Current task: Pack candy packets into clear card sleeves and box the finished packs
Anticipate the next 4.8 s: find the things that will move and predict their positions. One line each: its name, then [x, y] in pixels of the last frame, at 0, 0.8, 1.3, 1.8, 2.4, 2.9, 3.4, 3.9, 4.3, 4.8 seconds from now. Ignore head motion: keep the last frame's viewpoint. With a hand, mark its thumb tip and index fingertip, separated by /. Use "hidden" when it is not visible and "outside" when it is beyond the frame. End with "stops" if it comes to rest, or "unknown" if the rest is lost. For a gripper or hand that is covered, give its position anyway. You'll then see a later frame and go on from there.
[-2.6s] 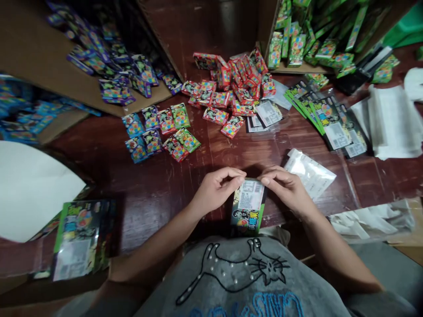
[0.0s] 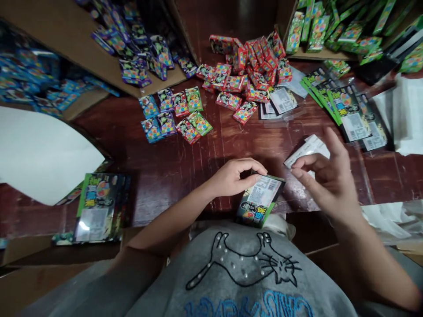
clear sleeve with green and black card: [260, 199] [258, 199] [224, 145] [246, 185] [248, 193] [251, 195] [253, 195] [196, 161] [142, 173] [123, 180]
clear sleeve with green and black card: [348, 114] [348, 114] [348, 114] [348, 114] [348, 114] [348, 114] [348, 114] [353, 108] [359, 103] [365, 97]
left hand: [234, 174]/[238, 174] [230, 181]/[233, 176] [156, 164]/[139, 146] [201, 186]/[195, 166] [206, 178]/[206, 177] [213, 185]/[214, 181] [214, 181]/[216, 181] [156, 204]/[109, 175] [98, 200]/[54, 188] unknown
right hand: [262, 174]/[287, 130] [240, 179]/[247, 148] [238, 177]/[259, 141] [223, 172]/[237, 139] [224, 179]/[230, 148] [232, 179]/[239, 141] [221, 180]/[220, 175] [138, 162]/[143, 161] [130, 166]/[128, 151] [300, 115]/[319, 104]

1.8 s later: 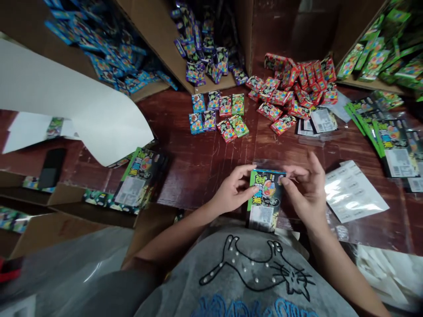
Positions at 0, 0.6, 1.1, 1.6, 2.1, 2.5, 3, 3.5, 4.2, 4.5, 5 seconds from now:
clear sleeve with green and black card: [266, 200] [267, 208] [271, 212] [272, 212] [222, 163] [164, 164] [151, 165] [124, 168] stops
clear sleeve with green and black card: [395, 148] [395, 148] [395, 148] [395, 148] [405, 145] [414, 142] outside [352, 115] [218, 176] [209, 175] [197, 161]
left hand: [229, 188]/[226, 167] [237, 181]/[236, 180] [245, 189]/[245, 185] [245, 185]/[247, 186] [188, 193]/[158, 156] [131, 177]/[103, 157] unknown
right hand: [254, 179]/[277, 151] [256, 186]/[268, 158] [265, 188]/[279, 153] [253, 186]/[252, 182] [182, 152]/[184, 152] [173, 153]/[173, 140] [340, 142]/[364, 136] [320, 130]/[309, 128] [208, 164]/[214, 162] [202, 166]/[197, 167] [188, 165]/[196, 170]

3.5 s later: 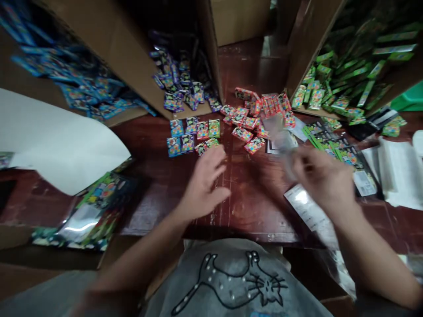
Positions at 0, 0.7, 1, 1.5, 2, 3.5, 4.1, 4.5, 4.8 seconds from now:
clear sleeve with green and black card: [283, 145] [166, 202] [158, 201] [157, 185] [161, 177] [176, 195] [184, 193] [186, 189] [189, 191]
purple candy packet: [188, 144] [188, 144] [188, 144] [188, 144] hidden [210, 184] hidden hidden hidden
red candy packet: [202, 149] [202, 149] [202, 149] [202, 149] hidden hidden [221, 170] [218, 176] [218, 174]
green candy packet: [212, 144] [212, 144] [212, 144] [212, 144] [212, 144] [212, 144] [214, 145] [221, 155] [223, 160]
red candy packet: [254, 145] [254, 145] [254, 145] [254, 145] [254, 145] [254, 145] [254, 145] [258, 165] [259, 169]
left hand: [198, 185]/[187, 144] [179, 197]/[189, 189] [175, 209]/[177, 202] [151, 196]/[146, 186] [163, 205]/[171, 184] [165, 216]/[166, 188] [171, 213]/[169, 186] [173, 209]/[170, 182] [177, 210]/[176, 181]
right hand: [266, 156]/[262, 152] [182, 188]/[188, 186] [175, 192]/[171, 192] [166, 188]/[175, 192] [154, 160]/[147, 150] [194, 198]/[179, 177] [206, 179]/[192, 162] [204, 196]/[199, 163] [209, 188]/[200, 173]

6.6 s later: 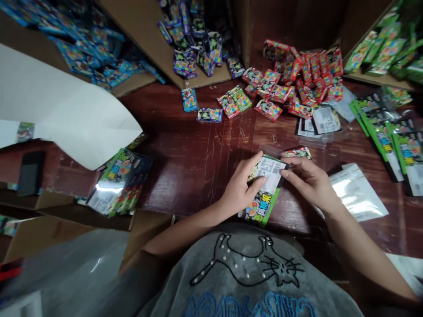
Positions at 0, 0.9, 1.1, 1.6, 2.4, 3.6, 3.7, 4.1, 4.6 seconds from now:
clear sleeve with green and black card: [263, 188] [281, 206] [284, 205] [296, 215] [304, 220] [245, 199] [246, 194] [248, 202] [248, 211]
left hand: [236, 177]/[235, 152] [263, 169]/[261, 169] [266, 169]/[264, 169] [291, 183]/[286, 182] [307, 192]/[307, 187] [218, 196]/[213, 178] [223, 189]/[215, 167] [215, 184]/[214, 177] [218, 187]/[217, 185]
right hand: [256, 173]/[254, 159] [279, 181]/[276, 176] [282, 175]/[279, 176] [326, 181]/[318, 173] [341, 194]/[335, 178] [230, 187]/[240, 149] [230, 182]/[243, 146] [236, 190]/[254, 164] [237, 192]/[255, 159]

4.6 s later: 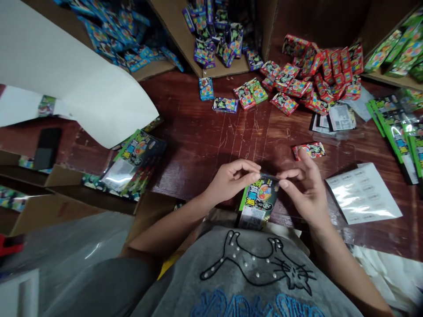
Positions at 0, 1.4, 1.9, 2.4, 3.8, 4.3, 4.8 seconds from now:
clear sleeve with green and black card: [259, 200] [206, 164] [166, 158] [123, 151] stops
clear sleeve with green and black card: outside outside outside outside [242, 157] [217, 165] [213, 154]
left hand: [231, 173]/[229, 172] [131, 166]/[112, 142] unknown
right hand: [250, 180]/[270, 147] [164, 151]/[163, 142] [173, 90]/[178, 70] [374, 144]/[386, 134] [225, 132]/[227, 129] [200, 149]/[202, 152] [196, 152]/[201, 153]

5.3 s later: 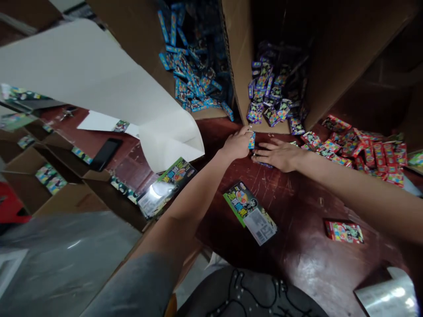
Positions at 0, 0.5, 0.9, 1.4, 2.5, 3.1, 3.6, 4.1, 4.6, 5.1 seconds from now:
clear sleeve with green and black card: [250, 212] [250, 212] [250, 212] [248, 217] [244, 231] [253, 234] [257, 236] [259, 232] [261, 238] [273, 249]
blue candy packet: [251, 140] [252, 159] [267, 183] [278, 211] [277, 245] hidden hidden hidden hidden hidden
purple candy packet: [262, 160] [265, 160] [277, 184] [292, 217] [286, 252] [291, 246] hidden hidden hidden hidden
red candy packet: [282, 157] [280, 157] hidden hidden hidden [301, 254] [298, 250] [302, 246] [301, 256] hidden
green candy packet: hidden hidden hidden [332, 217] [333, 276] [333, 276] [333, 276] [333, 276] [333, 276] [351, 296]
left hand: [219, 146]/[227, 131] [229, 171]/[230, 142] [245, 198]/[244, 168] [217, 239]/[241, 210] [226, 244]/[229, 208] [235, 243]/[239, 209] [236, 245]/[242, 212] [235, 240]/[242, 208] [240, 246]/[245, 213] [251, 252]/[256, 219]
right hand: [246, 160]/[226, 157] [247, 170]/[239, 137] [247, 193]/[244, 166] [251, 221]/[248, 191] [246, 257]/[249, 218] [262, 256]/[259, 215] [270, 254]/[263, 217] [275, 246]/[273, 214] [276, 262]/[287, 220] [284, 257]/[280, 228]

